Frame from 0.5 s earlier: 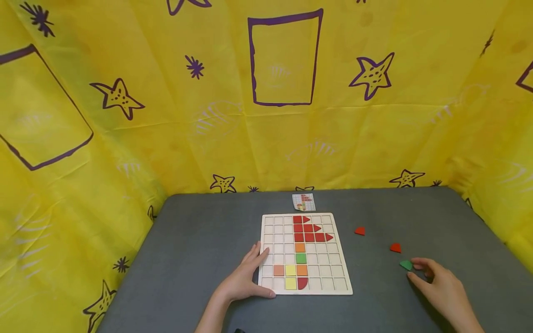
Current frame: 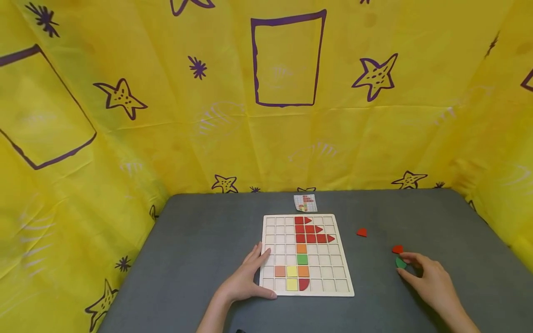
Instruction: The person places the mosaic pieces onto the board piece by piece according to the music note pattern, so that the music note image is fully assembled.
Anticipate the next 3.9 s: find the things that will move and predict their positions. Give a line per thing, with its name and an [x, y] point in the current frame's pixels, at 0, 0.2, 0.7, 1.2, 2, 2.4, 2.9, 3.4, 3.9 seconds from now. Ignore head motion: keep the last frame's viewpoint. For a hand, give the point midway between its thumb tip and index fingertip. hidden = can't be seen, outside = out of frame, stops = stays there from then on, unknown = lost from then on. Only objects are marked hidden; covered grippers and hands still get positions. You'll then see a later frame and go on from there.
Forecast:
green quarter-circle mosaic piece: [401, 264] [400, 263] [359, 263] [308, 277] [280, 282] stops
right hand: [398, 265] [396, 265] [357, 266] [306, 283] [278, 291] [281, 290] [322, 264] [356, 241] [363, 233]

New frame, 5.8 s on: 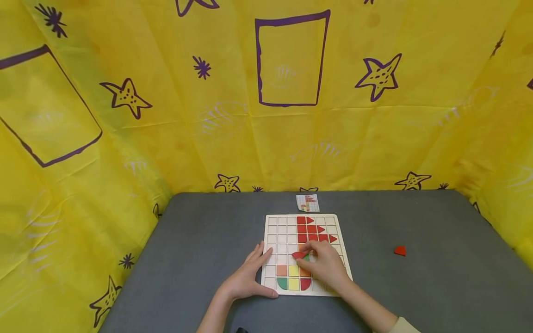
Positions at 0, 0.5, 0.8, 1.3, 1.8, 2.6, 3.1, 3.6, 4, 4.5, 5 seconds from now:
red quarter-circle mosaic piece: [400, 251] [400, 251] [400, 251] [400, 251] [400, 251] [399, 250] [390, 249] [356, 249] [324, 249] [288, 257] [282, 259]
right hand: [295, 259] [289, 261] [288, 262] [322, 254] [378, 251] [401, 253] [391, 252] [356, 250] [324, 252] [287, 259] [281, 260]

